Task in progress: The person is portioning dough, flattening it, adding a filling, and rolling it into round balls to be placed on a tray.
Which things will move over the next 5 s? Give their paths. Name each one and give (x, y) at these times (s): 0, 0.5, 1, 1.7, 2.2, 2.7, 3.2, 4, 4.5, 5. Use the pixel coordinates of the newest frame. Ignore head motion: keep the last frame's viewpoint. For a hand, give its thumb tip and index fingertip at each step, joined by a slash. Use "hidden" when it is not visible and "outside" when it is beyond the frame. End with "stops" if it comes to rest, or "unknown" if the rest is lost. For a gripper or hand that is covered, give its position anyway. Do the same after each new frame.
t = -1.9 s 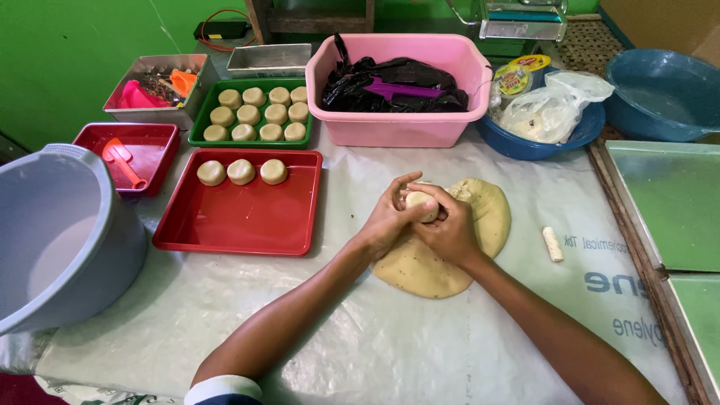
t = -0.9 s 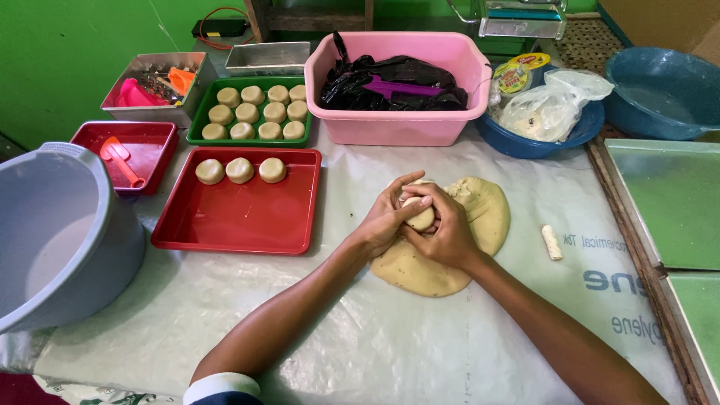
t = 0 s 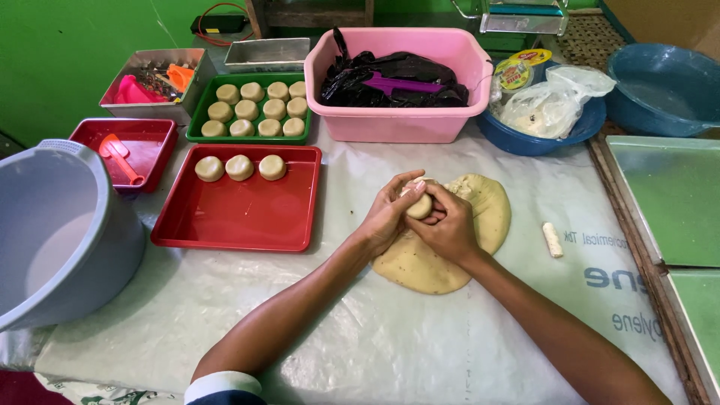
round shaped dough ball: (417, 205) (415, 204) (423, 203) (414, 207) (413, 206) (421, 196) (421, 201) (425, 218) stops
left hand: (420, 184)/(420, 172) (433, 206)/(421, 170) (430, 200)/(422, 167) (404, 171)/(422, 167) (397, 179)/(403, 159) (422, 183)/(410, 172) (429, 202)/(415, 165) (429, 203)/(426, 166) (435, 222)/(424, 168) (429, 198)/(417, 165)
right hand: (399, 213)/(413, 187) (408, 214)/(407, 187) (407, 214)/(410, 184) (414, 199)/(406, 188) (399, 211)/(404, 187) (409, 209)/(414, 182) (405, 208)/(418, 184) (402, 223)/(405, 197) (409, 211)/(409, 197) (400, 223)/(406, 198)

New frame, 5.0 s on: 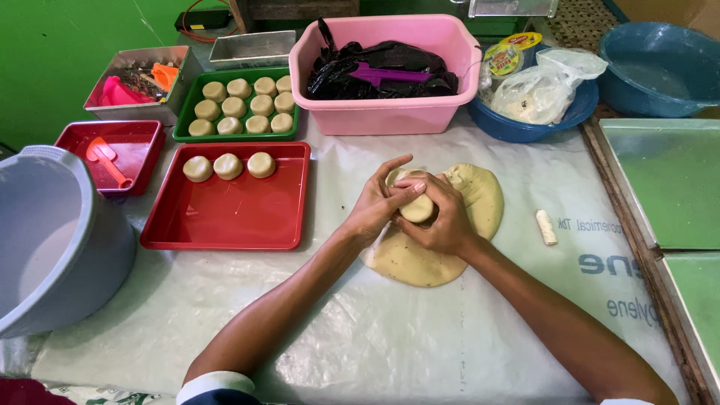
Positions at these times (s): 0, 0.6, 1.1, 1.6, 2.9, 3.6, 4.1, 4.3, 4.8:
round shaped dough ball: (415, 206) (420, 205) (419, 200) (416, 205) (412, 200) (421, 204) (424, 206) (419, 201) (406, 189)
left hand: (420, 189)/(408, 156) (429, 210)/(414, 160) (430, 206)/(413, 159) (422, 190)/(410, 155) (421, 193)/(411, 159) (422, 199)/(409, 168) (429, 205)/(412, 163) (431, 209)/(407, 155) (387, 158)/(392, 153)
right hand: (391, 216)/(397, 189) (397, 206)/(400, 192) (401, 208)/(401, 186) (393, 216)/(396, 184) (397, 216)/(396, 179) (397, 204)/(399, 190) (397, 210)/(404, 197) (399, 214)/(402, 181) (397, 197)/(406, 177)

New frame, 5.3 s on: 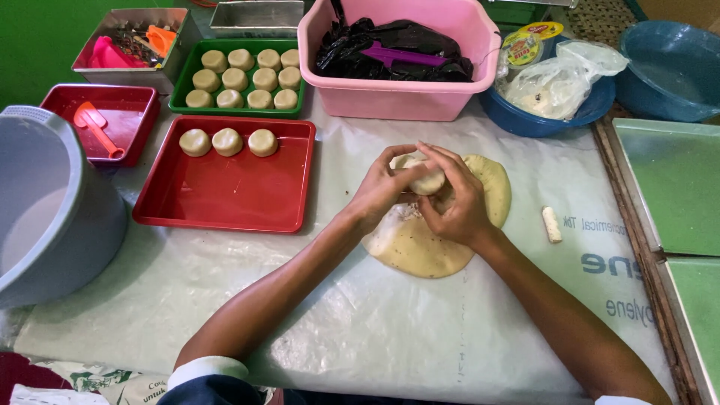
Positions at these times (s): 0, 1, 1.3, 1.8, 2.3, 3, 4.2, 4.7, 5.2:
round shaped dough ball: (425, 178) (426, 178) (431, 127) (288, 133) (299, 149) (298, 143) stops
small torn lump of dough: hidden hidden hidden hidden hidden hidden (440, 163) (449, 170) (462, 171)
left hand: (426, 164)/(414, 146) (401, 161)/(395, 141) (378, 153)/(399, 157) (384, 181)/(394, 167) (395, 172)/(406, 186) (395, 166)/(406, 175) (445, 170)/(436, 141) (436, 168)/(441, 160) (439, 171)/(442, 171)
right hand: (417, 191)/(421, 150) (398, 188)/(399, 153) (394, 127)/(395, 117) (265, 159)/(256, 129) (284, 161)/(284, 140) (285, 153)/(286, 140) (438, 170)/(432, 152) (429, 171)/(434, 165) (436, 151)/(446, 171)

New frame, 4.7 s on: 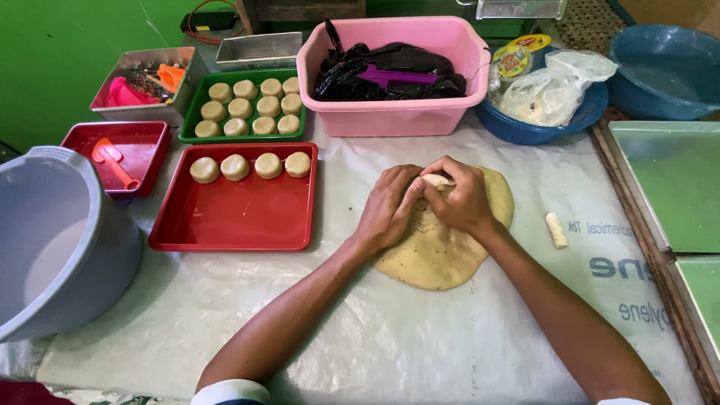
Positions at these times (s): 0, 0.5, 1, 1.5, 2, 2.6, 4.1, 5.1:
small torn lump of dough: (436, 182) (449, 182) (453, 177) (462, 174) (470, 175) (465, 179) (462, 197) (420, 196)
left hand: (421, 181)/(427, 173) (424, 184)/(429, 183) (437, 201)/(434, 181) (440, 206)/(435, 184) (439, 205)/(439, 185) (434, 202)/(433, 185) (448, 216)/(444, 191) (419, 172)/(439, 164)
right hand: (418, 185)/(422, 178) (422, 165)/(434, 184) (440, 152)/(442, 180) (440, 152)/(447, 178) (446, 155)/(459, 186) (444, 182)/(457, 162) (450, 210)/(452, 200) (417, 224)/(400, 158)

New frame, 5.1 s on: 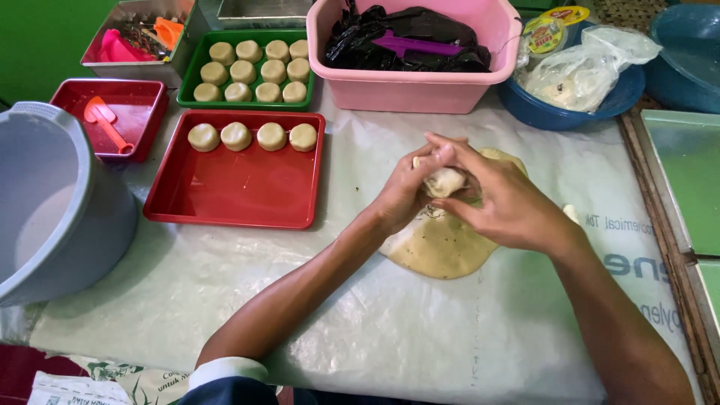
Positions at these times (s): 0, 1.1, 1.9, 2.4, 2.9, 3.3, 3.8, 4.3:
small torn lump of dough: (444, 180) (387, 168) (390, 169) (400, 176) stops
left hand: (447, 154)/(466, 145) (377, 133)/(394, 149) (382, 134)/(401, 152) (399, 140)/(414, 160) stops
right hand: (439, 210)/(427, 135) (407, 161)/(425, 166) (420, 151)/(439, 173) (424, 190)/(452, 174) (423, 163)/(456, 180) (428, 163)/(458, 181) (424, 199)/(459, 181) (420, 202)/(453, 186)

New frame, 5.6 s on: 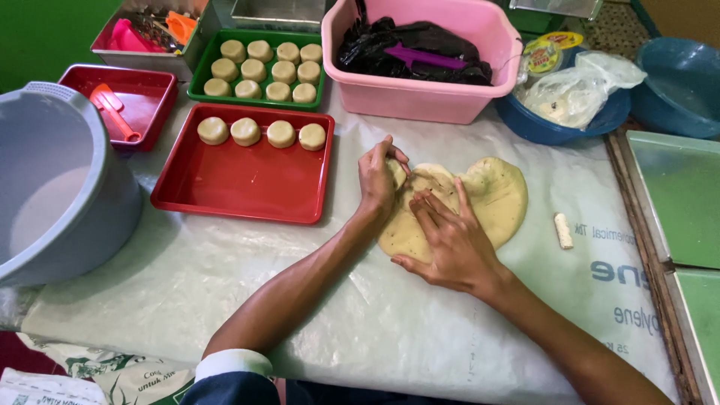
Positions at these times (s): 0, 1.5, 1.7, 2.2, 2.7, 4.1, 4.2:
small torn lump of dough: (395, 173) (374, 170) (367, 164) (374, 167) (373, 167) (375, 173) (375, 174)
left hand: (389, 139)/(406, 160) (353, 139)/(379, 156) (345, 133)/(371, 150) (356, 136)/(380, 156) (356, 137)/(380, 155) (352, 141)/(379, 159) (351, 140)/(379, 159)
right hand: (392, 256)/(411, 203) (389, 174)/(398, 169) (390, 183)/(403, 183) (386, 181)/(411, 178) (392, 180)/(409, 189) (394, 176)/(427, 188) (396, 172)/(426, 191)

